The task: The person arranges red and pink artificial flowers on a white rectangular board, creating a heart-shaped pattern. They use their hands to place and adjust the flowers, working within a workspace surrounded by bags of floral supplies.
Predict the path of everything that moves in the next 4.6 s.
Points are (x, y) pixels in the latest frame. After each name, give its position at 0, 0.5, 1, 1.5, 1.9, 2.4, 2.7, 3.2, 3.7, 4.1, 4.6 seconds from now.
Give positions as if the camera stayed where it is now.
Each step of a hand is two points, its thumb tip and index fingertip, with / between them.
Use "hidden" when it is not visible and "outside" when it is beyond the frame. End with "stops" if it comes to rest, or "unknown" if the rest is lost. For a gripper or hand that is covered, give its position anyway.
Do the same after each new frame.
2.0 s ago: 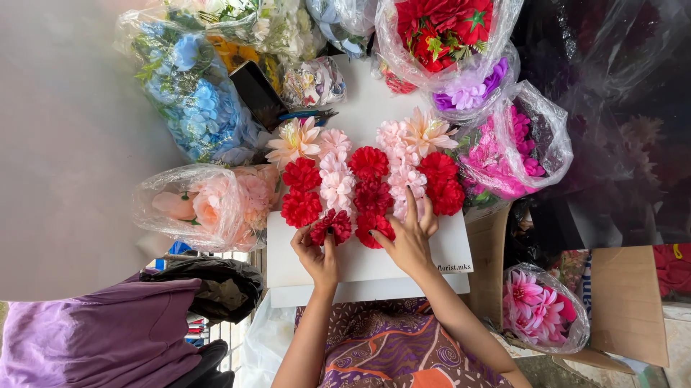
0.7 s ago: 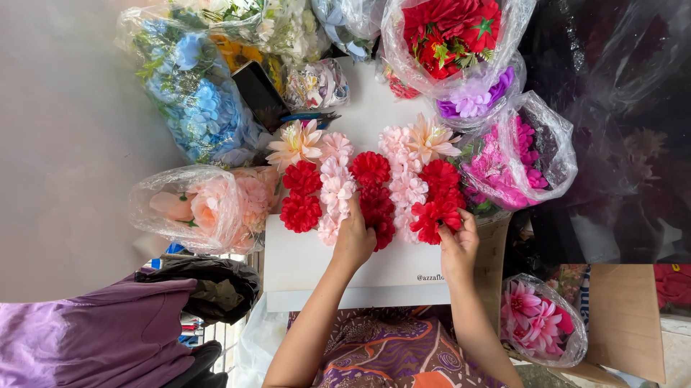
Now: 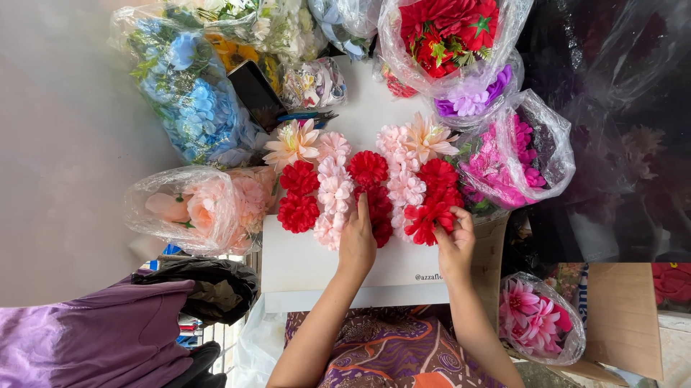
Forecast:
bright red carnation: (428, 221) (389, 145) (361, 144) stops
bright red carnation: (367, 169) (367, 169) (367, 169) (367, 169) (366, 170) (378, 160) (424, 178) (409, 217) (403, 220) (382, 228) (370, 235)
dark red carnation: (379, 230) (369, 233) (369, 233) (369, 233) (369, 233) (369, 233) (376, 231) (365, 158) (368, 169) stops
left hand: (363, 234)/(363, 197) (317, 241)/(324, 234) (319, 240)/(324, 237) (320, 237)/(326, 233) (345, 241)/(345, 230) (367, 241)/(378, 229) (368, 241)/(375, 238) (361, 172)/(364, 165) (364, 178)/(367, 179) (369, 180)/(362, 173) (369, 204)/(356, 201)
right hand: (434, 225)/(448, 210) (393, 147)/(399, 124) (375, 141)/(372, 123) (367, 144)/(366, 126) (380, 188)/(370, 165) (388, 173)/(389, 169) (419, 195)/(428, 195) (410, 229)/(414, 231) (405, 232)/(408, 233) (390, 238)/(388, 240) (376, 243)/(372, 244)

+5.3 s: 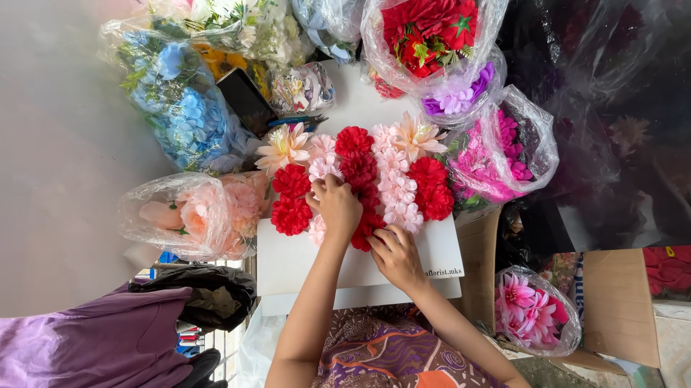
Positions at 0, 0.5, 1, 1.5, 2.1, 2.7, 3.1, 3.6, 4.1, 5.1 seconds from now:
left hand: (351, 198)/(349, 194) (361, 203)/(353, 195) (334, 242)/(334, 235) (360, 233)/(346, 217) (362, 226)/(338, 204) (352, 226)/(329, 210) (349, 225)/(330, 212) (343, 225)/(328, 213) (335, 224)/(324, 213) (327, 159)/(315, 157)
right hand: (372, 240)/(367, 238) (371, 242)/(369, 237) (388, 236)/(393, 220) (390, 229)/(395, 210) (373, 215)/(384, 193) (371, 178)/(389, 171) (371, 165)/(392, 145) (396, 190)/(422, 166) (404, 155)/(424, 129) (421, 218)/(423, 206)

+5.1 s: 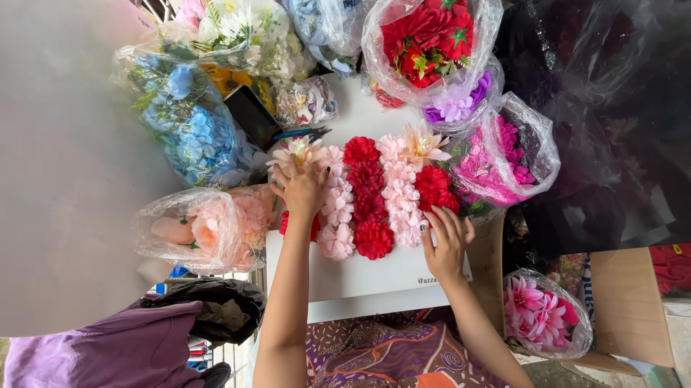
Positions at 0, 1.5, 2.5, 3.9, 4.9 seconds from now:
left hand: (328, 171)/(316, 169) (289, 223)/(284, 214) (323, 213)/(315, 201) (285, 252)/(261, 247) (294, 249)/(295, 245)
right hand: (422, 226)/(423, 214) (442, 222)/(437, 214) (423, 225)/(422, 209) (428, 240)/(430, 228) (430, 235)/(424, 231)

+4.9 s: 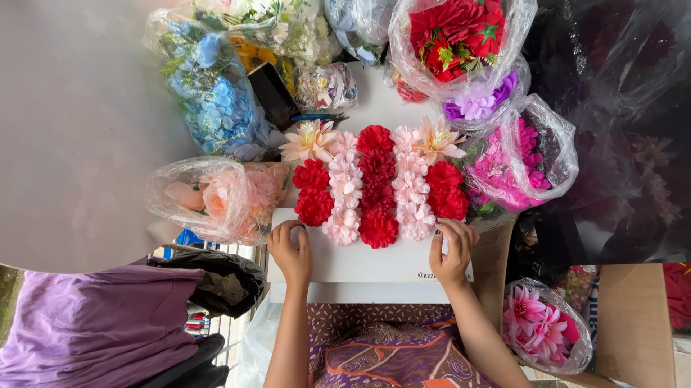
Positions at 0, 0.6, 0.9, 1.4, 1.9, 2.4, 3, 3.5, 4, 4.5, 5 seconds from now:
light pink carnation: (345, 192) (345, 192) (345, 192) (345, 192) (345, 192) (345, 192) (345, 192) (345, 192) (353, 196) (352, 197) (295, 208)
left hand: (302, 228)/(303, 223) (340, 188)/(328, 186) (338, 191)/(336, 191) (340, 193)/(337, 192) (339, 194)/(334, 193) (339, 196)/(334, 192) (336, 176)/(329, 167) (352, 194)/(337, 186) (347, 197)/(341, 195) (348, 201)/(346, 198) (294, 211)/(296, 206)
right hand: (440, 229)/(434, 224) (439, 229)/(432, 225) (439, 229)/(431, 225) (438, 229)/(428, 227) (437, 227)/(426, 226) (436, 228)/(426, 226) (435, 229)/(425, 228) (435, 229)/(426, 228) (433, 228)/(423, 230) (431, 229)/(421, 231) (407, 225)/(396, 222)

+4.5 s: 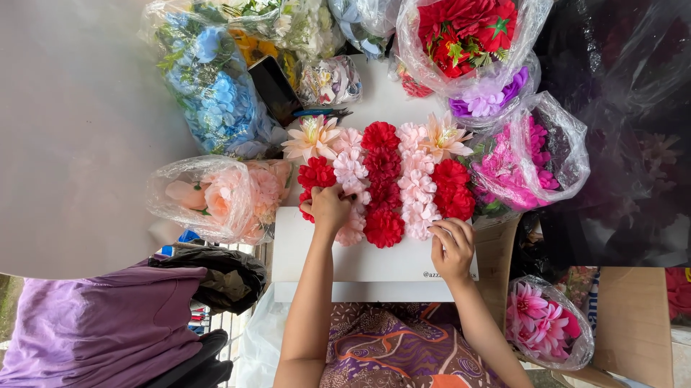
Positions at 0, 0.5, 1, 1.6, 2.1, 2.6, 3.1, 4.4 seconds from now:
red carnation: (309, 206) (309, 206) (319, 207) (346, 192) (351, 191) stops
light pink carnation: (355, 195) (298, 206) (290, 214) (318, 202) (313, 200) (323, 201) stops
light pink carnation: (350, 168) (350, 168) (350, 168) (350, 168) (350, 168) (350, 168) (350, 163) (290, 180)
left hand: (351, 199)/(349, 195) (296, 210)/(299, 205) (287, 220)/(292, 216) (314, 202)/(315, 202) (306, 201)/(308, 200) (314, 203)/(315, 200) (316, 195)/(311, 190) (286, 194)/(285, 175)
right hand: (437, 228)/(426, 230) (413, 224)/(401, 221) (328, 202)/(334, 191) (360, 193)/(363, 186) (363, 191)/(366, 176) (362, 194)/(355, 180) (371, 172)/(358, 160) (331, 175)/(334, 172)

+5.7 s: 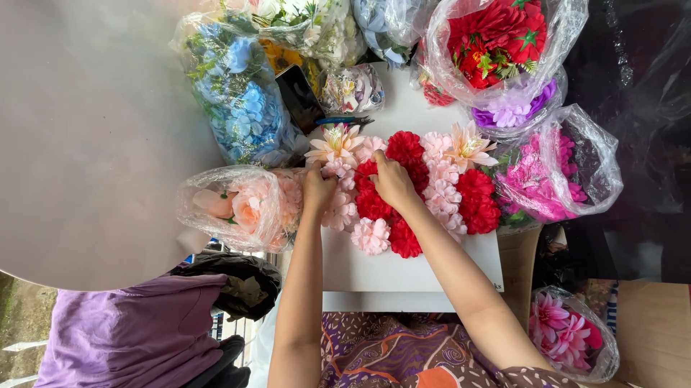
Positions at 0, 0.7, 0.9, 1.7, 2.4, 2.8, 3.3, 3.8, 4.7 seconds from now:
light pink carnation: (442, 197) (442, 197) (442, 197) (442, 197) (447, 205) (515, 218) (529, 238) (522, 237) (517, 237)
left hand: (333, 177)/(331, 165) (334, 177)/(330, 165) (334, 178)/(332, 166) (425, 270)/(434, 267) (453, 256)/(459, 249) (466, 244)/(470, 236) (475, 195)/(460, 189) (482, 200)/(471, 186) (466, 214)/(463, 206)
right hand: (374, 179)/(375, 163) (384, 176)/(385, 159) (381, 177)/(380, 160) (482, 239)/(480, 232) (456, 207)/(460, 206) (525, 223)/(527, 223) (528, 237)/(543, 233) (521, 237)/(537, 232) (519, 239)/(539, 236)

